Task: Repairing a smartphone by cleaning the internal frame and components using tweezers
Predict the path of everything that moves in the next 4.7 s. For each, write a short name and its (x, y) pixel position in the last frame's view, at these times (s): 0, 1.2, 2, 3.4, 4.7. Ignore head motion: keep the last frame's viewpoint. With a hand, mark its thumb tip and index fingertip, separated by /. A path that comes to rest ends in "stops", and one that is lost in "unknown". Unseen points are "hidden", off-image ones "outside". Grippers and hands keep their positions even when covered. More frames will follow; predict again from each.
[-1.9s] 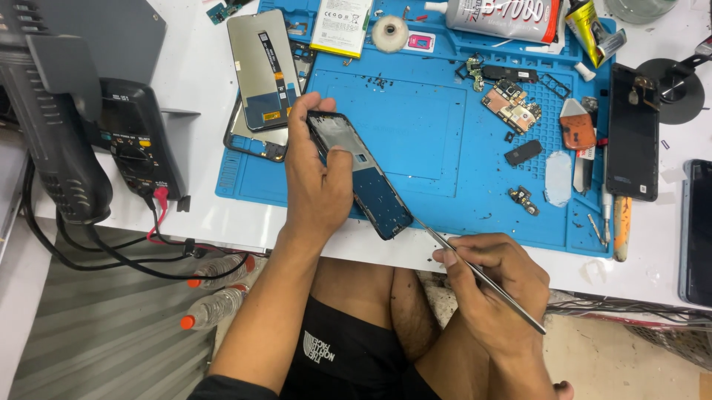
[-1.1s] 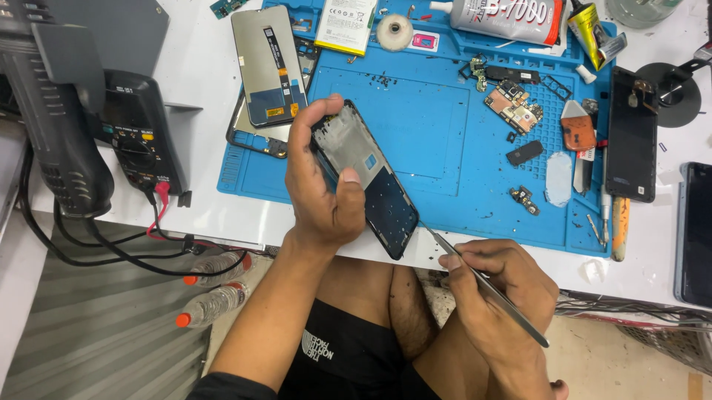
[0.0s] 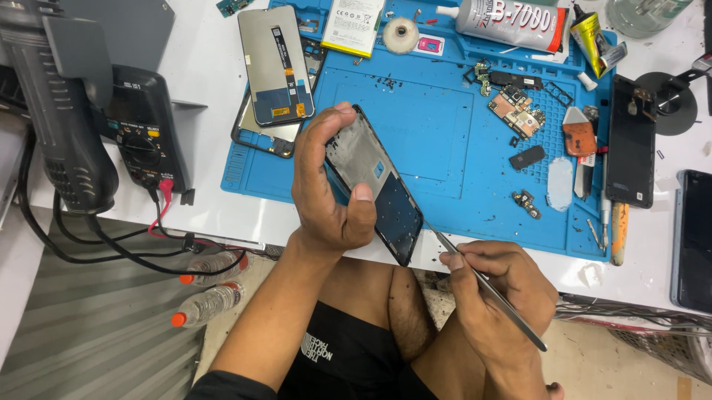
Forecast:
long metal scalpel tool: (486, 287) (482, 277) (473, 269) (462, 253) (463, 249)
left hand: (362, 187)/(340, 122) (346, 140)/(327, 85) (346, 143)/(324, 87) (347, 145)/(320, 88) (347, 149)/(319, 89)
right hand: (455, 252)/(470, 261) (450, 242)/(447, 249) (446, 236)/(442, 245) (436, 222)/(435, 239) (438, 218)/(442, 223)

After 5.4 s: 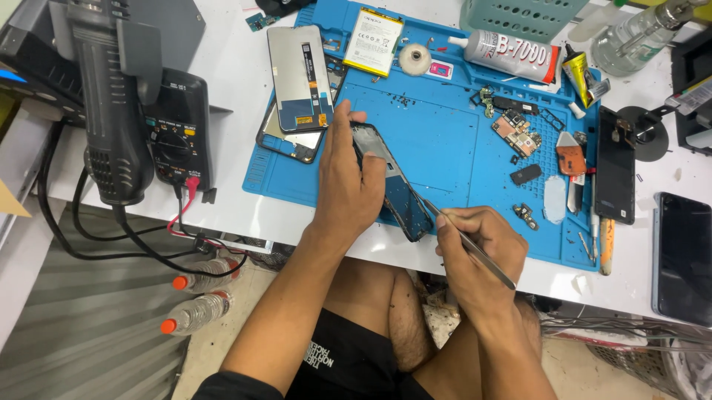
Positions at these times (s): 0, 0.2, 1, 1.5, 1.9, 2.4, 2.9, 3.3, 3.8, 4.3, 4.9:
long metal scalpel tool: (468, 243) (463, 235) (466, 235) (445, 197) (458, 218) (436, 193) (439, 189) (438, 197) (427, 175) (437, 186) (424, 169)
right hand: (445, 214)/(448, 220) (442, 208)/(445, 215) (442, 210)/(447, 216) (424, 178)/(429, 186) (435, 196)/(439, 202) (418, 172)/(423, 179) (418, 171)/(424, 180) (417, 174)/(424, 186) (407, 155)/(413, 166) (415, 167)/(420, 176) (403, 151)/(411, 163)

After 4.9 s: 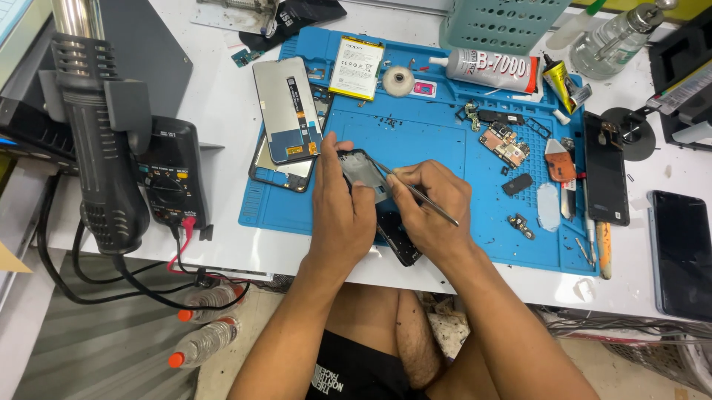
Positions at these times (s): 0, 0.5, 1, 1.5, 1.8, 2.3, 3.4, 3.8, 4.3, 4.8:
black and silver phone frame: (378, 207) (380, 208) (399, 199) (420, 165) (431, 167) (401, 168) (407, 177) (426, 166) (427, 163) (420, 161)
long metal scalpel tool: (414, 191) (414, 173) (480, 139) (553, 151) (567, 145) (578, 146) (491, 133) (517, 141) (522, 133) (557, 118)
left hand: (356, 185)/(329, 133) (356, 186)/(329, 133) (368, 163)/(356, 101) (416, 126)/(436, 70) (431, 132)/(457, 79) (413, 128)/(449, 93) (417, 138)/(454, 96) (441, 143)/(477, 167) (436, 139)/(473, 168) (423, 131)/(471, 163)
right hand: (392, 175)/(401, 186) (390, 158)/(396, 165) (439, 133)/(437, 131) (478, 132)/(483, 127) (507, 127)/(486, 128) (534, 136)/(499, 151) (464, 149)/(464, 180) (484, 132)/(480, 152) (501, 132)/(495, 156) (519, 121)/(506, 142)

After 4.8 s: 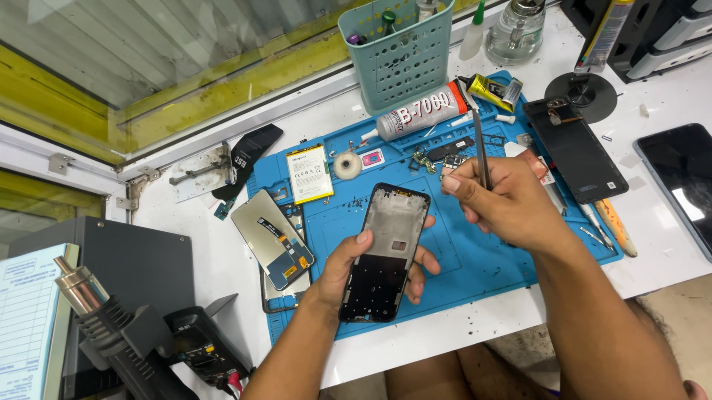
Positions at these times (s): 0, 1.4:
black and silver phone frame: (385, 253) (409, 289)
long metal scalpel tool: (483, 161) (685, 290)
left hand: (370, 235)/(434, 226) (407, 246)/(448, 280)
right hand: (451, 179)/(452, 199) (674, 279)/(611, 304)

